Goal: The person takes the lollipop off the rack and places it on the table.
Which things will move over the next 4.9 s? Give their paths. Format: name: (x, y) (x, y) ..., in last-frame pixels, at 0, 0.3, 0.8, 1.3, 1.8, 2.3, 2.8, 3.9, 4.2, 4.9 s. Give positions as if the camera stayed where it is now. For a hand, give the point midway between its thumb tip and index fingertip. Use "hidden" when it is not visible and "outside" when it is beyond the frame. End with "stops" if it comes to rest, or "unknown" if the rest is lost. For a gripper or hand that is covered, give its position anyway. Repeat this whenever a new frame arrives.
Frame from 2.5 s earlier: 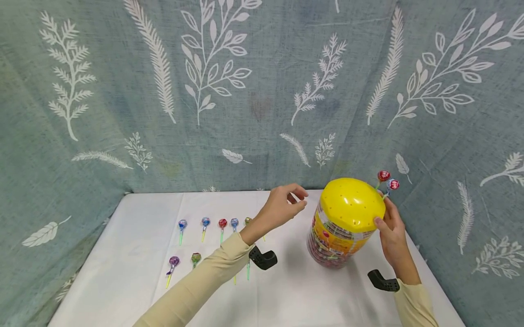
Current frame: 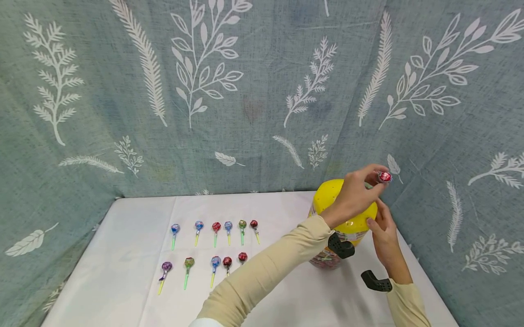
blue and red lollipop with green stick: (384, 178) (370, 171) (347, 174) (329, 186) (312, 200) (289, 217) (273, 236) (258, 255) (261, 257) hidden
left hand: (375, 178) (364, 172) (340, 176) (323, 187) (305, 200) (283, 218) (267, 235) (252, 254) stops

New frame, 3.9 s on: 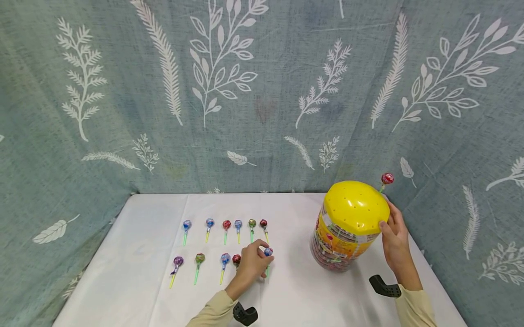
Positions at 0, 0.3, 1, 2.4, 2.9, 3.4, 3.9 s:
left hand: (261, 252) (263, 254) (263, 251) (322, 181) (358, 173) (377, 176) (382, 178)

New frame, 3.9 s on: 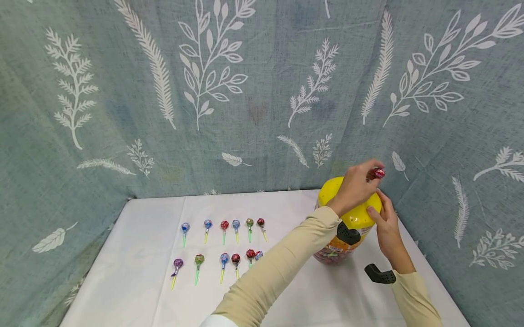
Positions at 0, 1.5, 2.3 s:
red lollipop with green stick: (379, 174) (317, 167) (285, 203)
left hand: (372, 174) (312, 167) (280, 201)

